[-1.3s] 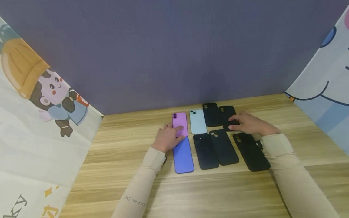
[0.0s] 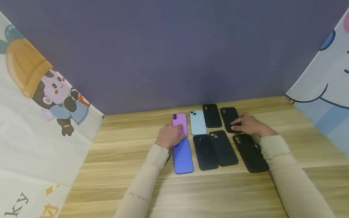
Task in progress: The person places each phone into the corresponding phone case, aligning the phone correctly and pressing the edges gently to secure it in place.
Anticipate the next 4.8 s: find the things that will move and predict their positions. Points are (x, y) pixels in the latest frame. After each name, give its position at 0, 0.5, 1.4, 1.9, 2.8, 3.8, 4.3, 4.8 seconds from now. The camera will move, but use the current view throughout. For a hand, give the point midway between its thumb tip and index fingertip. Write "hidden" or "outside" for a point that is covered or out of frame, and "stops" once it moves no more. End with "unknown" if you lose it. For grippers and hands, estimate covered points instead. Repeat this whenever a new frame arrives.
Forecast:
black phone case: (232, 120) (231, 120) (232, 120) (231, 120) (229, 119) (229, 117) (230, 115) (228, 112)
left hand: (186, 132) (187, 129) (184, 129) (183, 125) (181, 125) stops
right hand: (234, 126) (234, 127) (234, 116) (233, 120) (235, 121) (238, 119) (238, 116) (239, 113)

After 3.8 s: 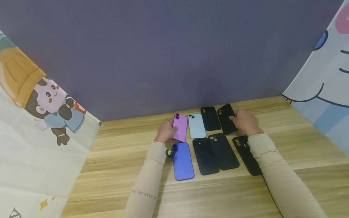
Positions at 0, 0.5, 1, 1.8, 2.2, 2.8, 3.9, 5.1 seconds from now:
pink smartphone: (180, 127) (180, 125) (180, 123) (183, 121) (184, 121) (186, 121) (191, 120) (193, 119)
black phone case: (228, 119) (229, 117) (227, 114) (222, 113) (220, 113) (217, 113) (211, 114) (209, 114)
left hand: (178, 128) (178, 128) (179, 126) (180, 123) (181, 124) (184, 124) (188, 123) (191, 122)
right hand: (237, 121) (237, 118) (237, 115) (231, 112) (228, 113) (225, 113) (220, 114) (217, 115)

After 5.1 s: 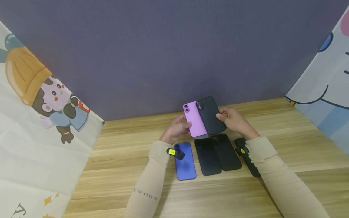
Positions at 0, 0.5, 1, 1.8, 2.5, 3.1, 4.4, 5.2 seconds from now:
pink smartphone: (195, 119) (197, 119) (198, 120) (198, 120) (199, 120) (200, 121) stops
black phone case: (211, 115) (210, 116) (209, 116) (207, 117) (205, 118) (204, 119) (204, 121) (203, 122)
right hand: (219, 116) (218, 116) (217, 116) (215, 118) (213, 119) (212, 121) (212, 124) (211, 126)

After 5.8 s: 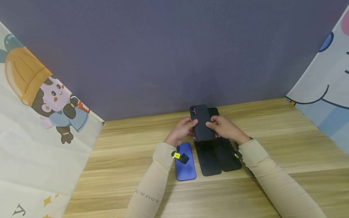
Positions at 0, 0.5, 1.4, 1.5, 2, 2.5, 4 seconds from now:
right hand: (211, 126) (211, 128) (210, 129) (210, 129) (210, 130) (210, 129) (206, 132)

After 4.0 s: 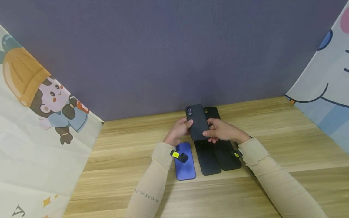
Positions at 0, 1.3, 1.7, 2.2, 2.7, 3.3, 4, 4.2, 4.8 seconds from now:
pink smartphone: (198, 122) (201, 124) (206, 127) (207, 129) (207, 130) (205, 133) stops
black phone case: (198, 122) (201, 124) (206, 127) (207, 129) (207, 130) (205, 133) stops
left hand: (196, 122) (199, 123) (205, 126) (206, 127) (205, 130) (198, 119) stops
right hand: (205, 131) (208, 122) (212, 115) (212, 114) (211, 116) (210, 119) (208, 121) stops

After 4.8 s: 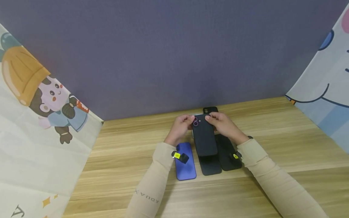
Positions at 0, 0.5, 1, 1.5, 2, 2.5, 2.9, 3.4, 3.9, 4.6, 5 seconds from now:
pink smartphone: (204, 135) (200, 131) (200, 130) (205, 121) stops
black phone case: (204, 135) (200, 131) (200, 130) (205, 121) stops
left hand: (197, 119) (191, 116) (191, 115) (199, 120) (204, 130) (203, 134) stops
right hand: (208, 121) (205, 127) (209, 129) (211, 122) stops

